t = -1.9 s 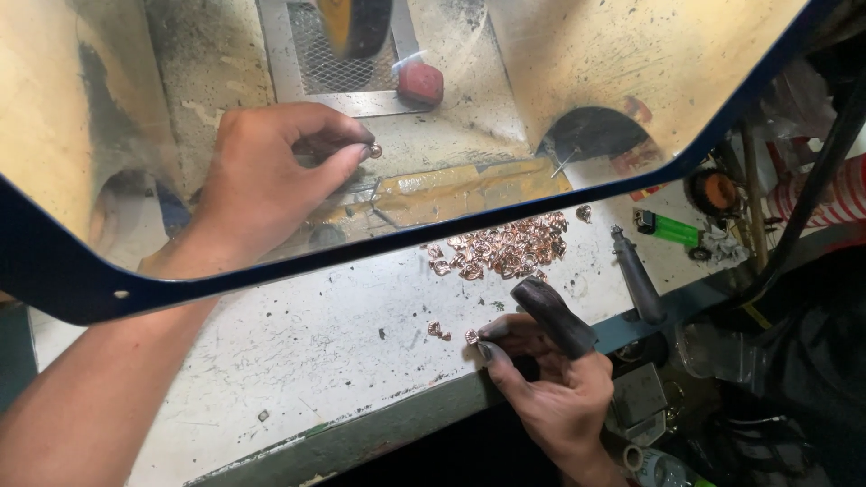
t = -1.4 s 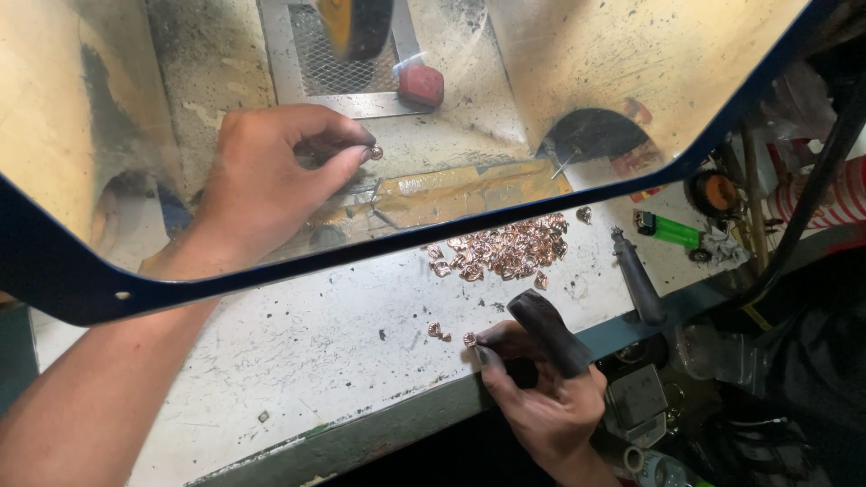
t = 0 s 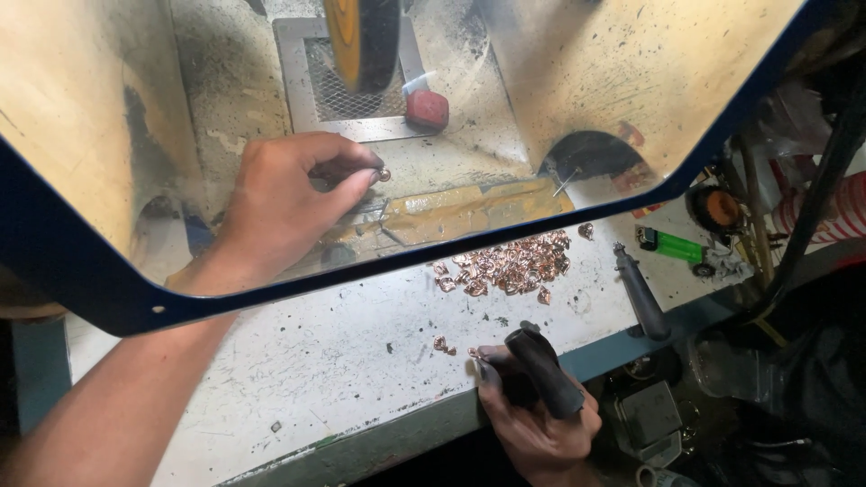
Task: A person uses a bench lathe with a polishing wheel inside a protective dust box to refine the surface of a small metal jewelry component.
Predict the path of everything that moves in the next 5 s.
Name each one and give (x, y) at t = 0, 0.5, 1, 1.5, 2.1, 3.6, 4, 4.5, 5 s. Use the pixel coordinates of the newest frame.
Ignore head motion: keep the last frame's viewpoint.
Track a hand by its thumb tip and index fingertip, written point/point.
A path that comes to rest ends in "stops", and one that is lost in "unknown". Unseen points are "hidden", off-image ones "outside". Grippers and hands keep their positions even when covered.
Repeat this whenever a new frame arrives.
small rose-gold jewelry piece: (475, 353) (497, 389) (501, 391) (521, 394) (813, 355) (851, 292) (689, 279) (529, 374) (451, 350)
right hand: (478, 374)/(513, 343) (503, 401)/(506, 386) (504, 404)/(520, 395) (533, 411)/(591, 395) (816, 362)/outside (852, 301)/outside (703, 279)/(725, 283) (533, 379)/(544, 353) (459, 360)/(473, 346)

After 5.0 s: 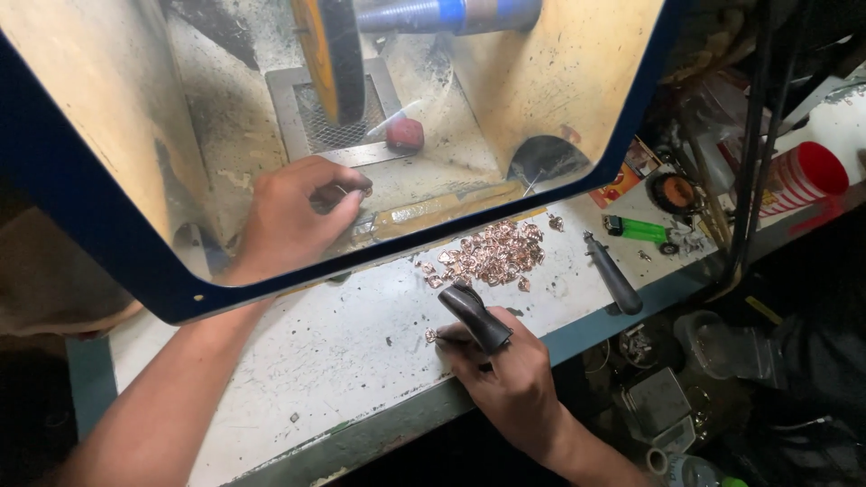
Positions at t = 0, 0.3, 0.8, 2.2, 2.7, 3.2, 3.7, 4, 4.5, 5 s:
small rose-gold jewelry piece: (365, 192) (373, 191) (367, 185) (340, 131) (336, 129) (343, 127) (341, 127) (335, 127) (344, 133) (345, 132)
small rose-gold jewelry piece: (432, 335) (394, 351) hidden hidden hidden hidden hidden hidden hidden hidden
left hand: (359, 195)/(369, 187) (365, 196)/(370, 182) (361, 191)/(360, 168) (325, 120)/(294, 104) (336, 140)/(291, 97) (338, 128)/(287, 97) (339, 128)/(286, 107) (334, 129)/(285, 109) (344, 149)/(294, 107) (342, 140)/(295, 104)
right hand: (440, 344)/(450, 330) (400, 375)/(411, 343) (371, 220)/(402, 142) (336, 111)/(387, 98) (340, 120)/(392, 79) (349, 124)/(380, 90) (347, 121)/(382, 84) (341, 123)/(376, 88) (343, 139)/(389, 71) (356, 142)/(383, 92)

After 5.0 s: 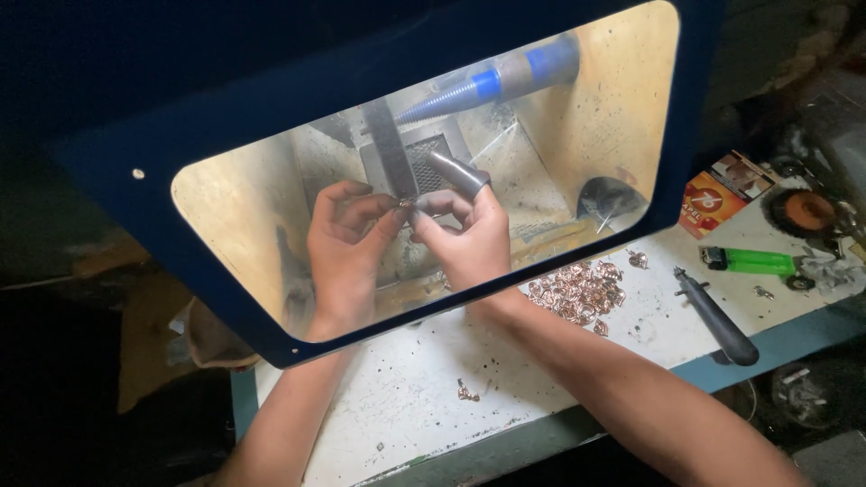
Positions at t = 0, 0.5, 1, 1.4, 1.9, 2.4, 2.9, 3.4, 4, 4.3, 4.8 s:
left hand: (404, 212)/(367, 188) (401, 205)/(367, 190) (395, 204)/(366, 191) (395, 218)/(370, 204) (402, 225)/(377, 211) (399, 211)/(371, 200) (399, 201)/(381, 193) (386, 193)/(373, 188) stops
right hand: (413, 214)/(436, 165) (402, 204)/(435, 156) (395, 203)/(430, 160) (400, 221)/(436, 158) (409, 226)/(436, 160) (405, 222)/(430, 166) (404, 202)/(435, 156) (398, 198)/(429, 162) stops

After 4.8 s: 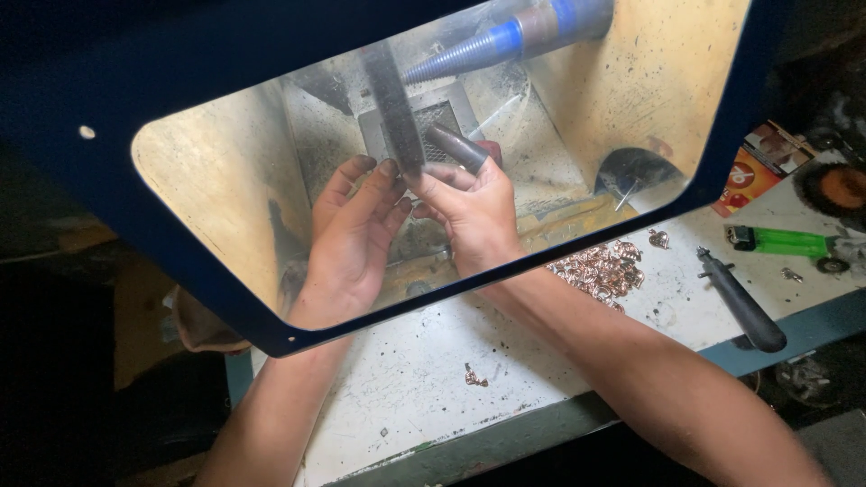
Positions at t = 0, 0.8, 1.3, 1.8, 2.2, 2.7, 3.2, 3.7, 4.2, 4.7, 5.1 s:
small rose-gold jewelry piece: (405, 174) (398, 184) (406, 179) (402, 179) (408, 191) (409, 191) (407, 192) (408, 188) (406, 180) (409, 176) (400, 175)
left hand: (393, 166)/(377, 158) (388, 184)/(372, 170) (397, 176)/(382, 167) (395, 178)/(377, 169) (406, 199)/(382, 186) (405, 197)/(385, 186) (407, 207)/(397, 177) (400, 197)/(396, 176) (399, 179)/(387, 165) (406, 180)/(391, 170) (399, 177)/(385, 171)
right hand: (402, 170)/(433, 136) (402, 197)/(432, 132) (407, 183)/(444, 123) (403, 180)/(440, 121) (416, 194)/(441, 132) (415, 190)/(449, 120) (415, 197)/(432, 160) (417, 194)/(447, 143) (400, 171)/(441, 124) (405, 174)/(447, 122) (400, 173)/(439, 126)

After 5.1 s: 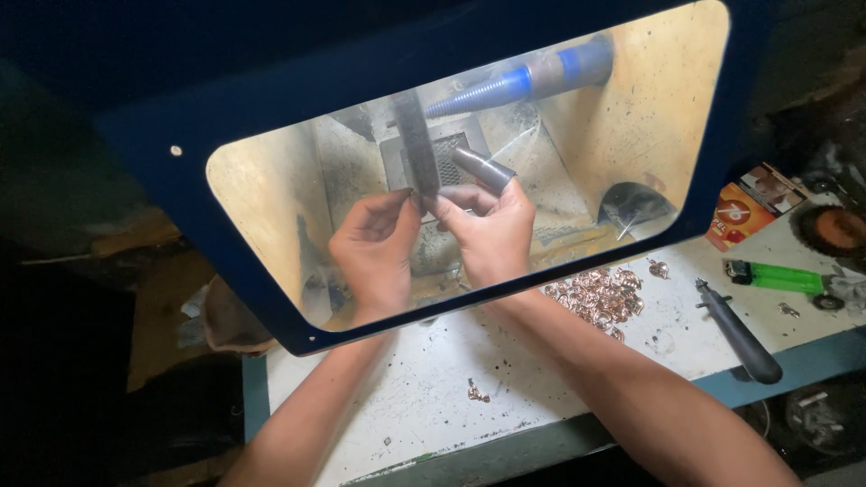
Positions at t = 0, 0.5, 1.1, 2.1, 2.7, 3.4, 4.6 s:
left hand: (418, 198)/(406, 192) (424, 211)/(406, 201) (428, 217)/(419, 208) (432, 202)/(402, 213) (421, 204)/(394, 213) (428, 221)/(409, 206) (424, 204)/(416, 192)
right hand: (419, 194)/(457, 154) (423, 207)/(461, 153) (432, 210)/(469, 148) (442, 192)/(474, 150) (423, 200)/(456, 160) (430, 211)/(474, 149) (431, 196)/(461, 161)

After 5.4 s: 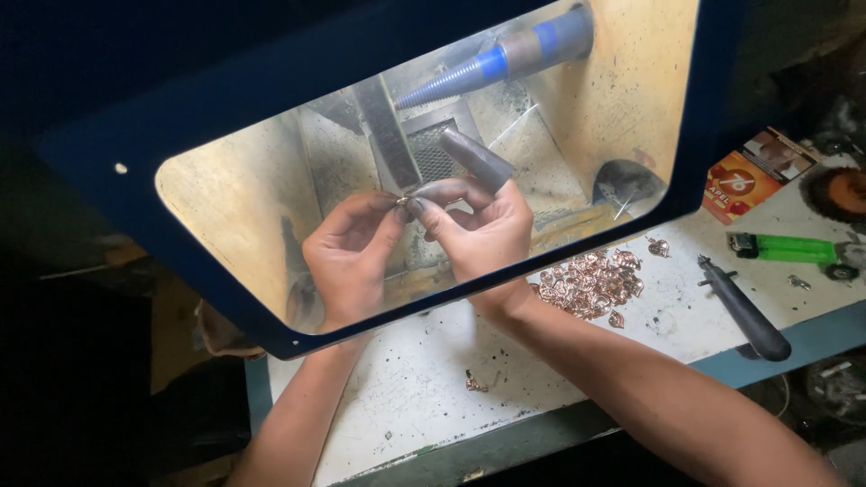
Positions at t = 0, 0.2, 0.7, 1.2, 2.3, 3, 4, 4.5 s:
left hand: (409, 209)/(394, 201) (409, 212)/(394, 200) (412, 200)/(408, 191) (410, 198)/(408, 188) (415, 210)/(396, 192) (407, 207)/(399, 201) (394, 198)/(389, 186) (406, 203)/(398, 192)
right hand: (410, 201)/(446, 136) (412, 203)/(447, 130) (418, 192)/(446, 141) (416, 186)/(445, 139) (414, 202)/(445, 145) (413, 206)/(410, 201) (401, 188)/(403, 200) (408, 197)/(410, 204)

